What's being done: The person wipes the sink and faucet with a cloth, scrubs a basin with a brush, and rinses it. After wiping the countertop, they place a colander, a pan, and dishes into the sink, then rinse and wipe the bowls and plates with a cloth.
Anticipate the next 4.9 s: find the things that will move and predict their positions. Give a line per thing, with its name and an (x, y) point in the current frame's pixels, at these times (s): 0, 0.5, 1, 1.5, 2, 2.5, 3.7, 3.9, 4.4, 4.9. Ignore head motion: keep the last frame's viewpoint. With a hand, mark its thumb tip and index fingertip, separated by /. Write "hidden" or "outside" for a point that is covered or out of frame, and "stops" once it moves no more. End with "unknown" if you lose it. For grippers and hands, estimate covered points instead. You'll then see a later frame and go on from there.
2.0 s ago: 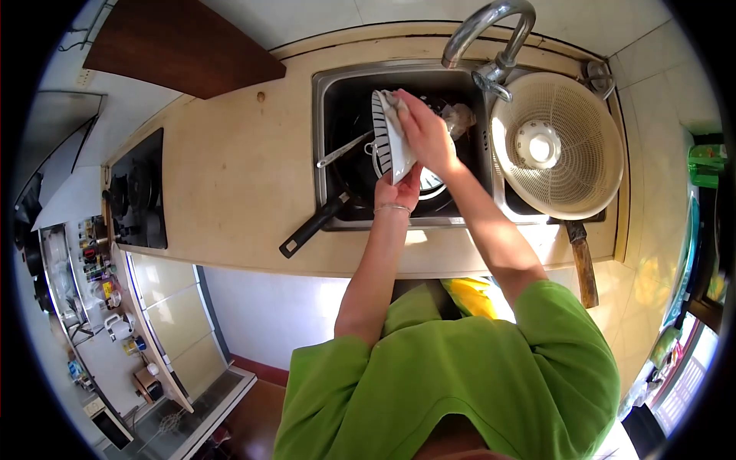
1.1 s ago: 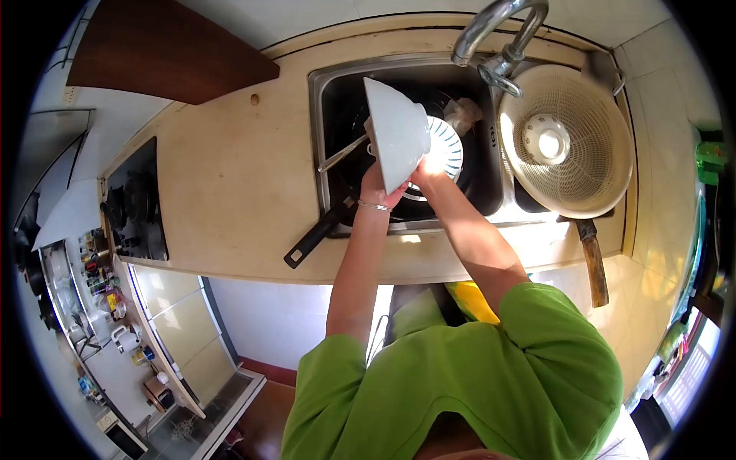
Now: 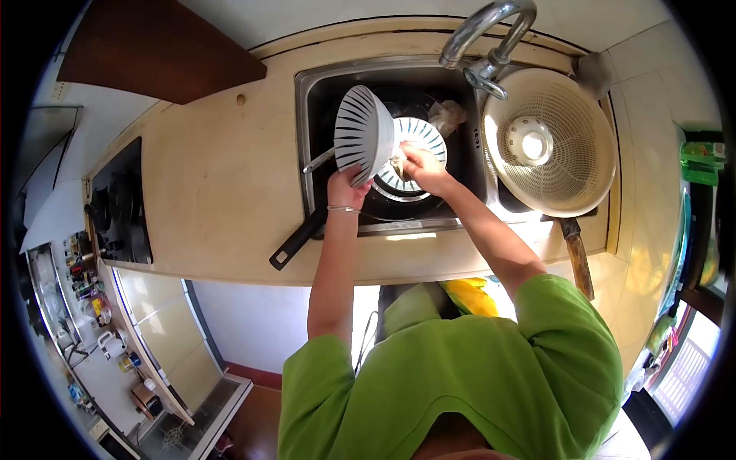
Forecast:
white bowl with blue stripes: (363, 136) (410, 91) (409, 98) (379, 91) (422, 133) (398, 106) (353, 168) (362, 185) (525, 158) (534, 151)
white bowl with blue stripes: (411, 152) (411, 152) (411, 152) (411, 152) (411, 152) (411, 152) (411, 152) (411, 152) (411, 152) (432, 148)
left hand: (358, 165)/(361, 161) (365, 103)/(373, 116) (362, 96)/(365, 107) (351, 120)/(339, 100) (382, 137)/(391, 134) (377, 134)/(373, 120) (374, 147)/(401, 134) (392, 169)/(419, 154) (392, 144)/(378, 130) (384, 132)/(383, 118)
right hand: (400, 164)/(392, 159) (501, 98)/(505, 93) (470, 105)/(463, 101) (416, 80)/(402, 73) (459, 108)/(443, 123) (419, 96)/(404, 69) (472, 116)/(478, 97) (392, 138)/(384, 118) (559, 104)/(543, 123) (560, 113)/(556, 131)

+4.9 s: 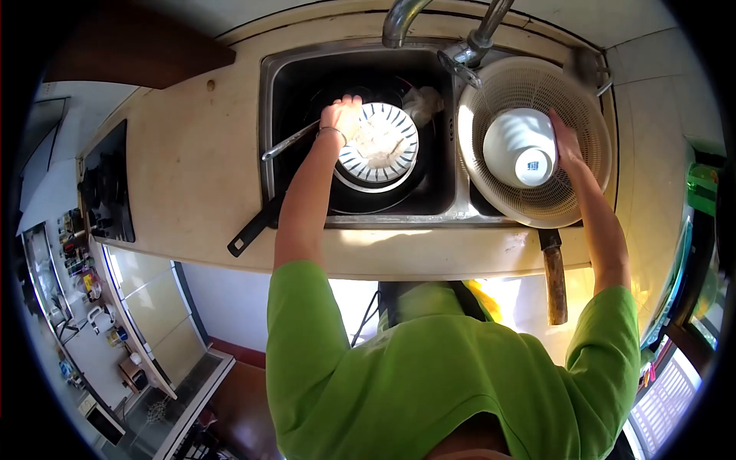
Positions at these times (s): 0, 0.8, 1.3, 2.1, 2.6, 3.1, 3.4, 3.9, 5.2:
white bowl with blue stripes: (377, 143) (330, 138) (230, 180) (170, 206) (173, 209) (127, 252) (145, 230) (266, 171) (146, 191)
beige dishcloth: (376, 143) (376, 143) (352, 143) (318, 157) (308, 138) (318, 181) (346, 170) (336, 104) hidden
left hand: (354, 118)/(354, 104) (343, 138)/(348, 119) (333, 163)/(335, 138) (288, 155)/(315, 130) (293, 154)/(312, 134) (303, 158)/(276, 138) (273, 155)/(267, 138) (348, 160)/(363, 146) (308, 135)/(306, 129)
right hand: (552, 109)/(547, 129) (544, 105)/(548, 112) (370, 158)/(364, 150) (333, 171)/(335, 160) (323, 141)/(315, 132) (341, 179)/(331, 172) (364, 166)/(360, 154) (351, 74)/(345, 71) (349, 113)/(321, 108)

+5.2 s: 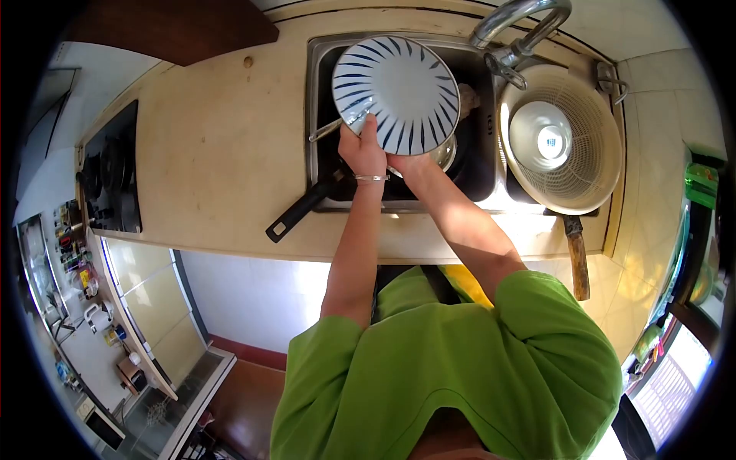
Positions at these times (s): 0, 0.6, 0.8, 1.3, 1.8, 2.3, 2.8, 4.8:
white bowl with blue stripes: (396, 95) (389, 88) (386, 86) (406, 75) (432, 66) (416, 76) (436, 76) (394, 124)
beige dishcloth: hidden (442, 101) (425, 105) (436, 149) stops
left hand: (370, 116)/(365, 111) (366, 116)/(368, 104) (375, 115)/(383, 108) (380, 98)/(374, 89) (384, 70)/(391, 75) (375, 70)/(360, 48) (462, 130)/(464, 107) (398, 105)/(434, 109)
right hand: (412, 99)/(384, 92) (446, 65)/(417, 66) (421, 99)/(408, 90) (490, 107)/(493, 94) (498, 84)/(502, 85) (463, 67)/(433, 64) (487, 71)/(464, 70) (514, 84)/(521, 81)

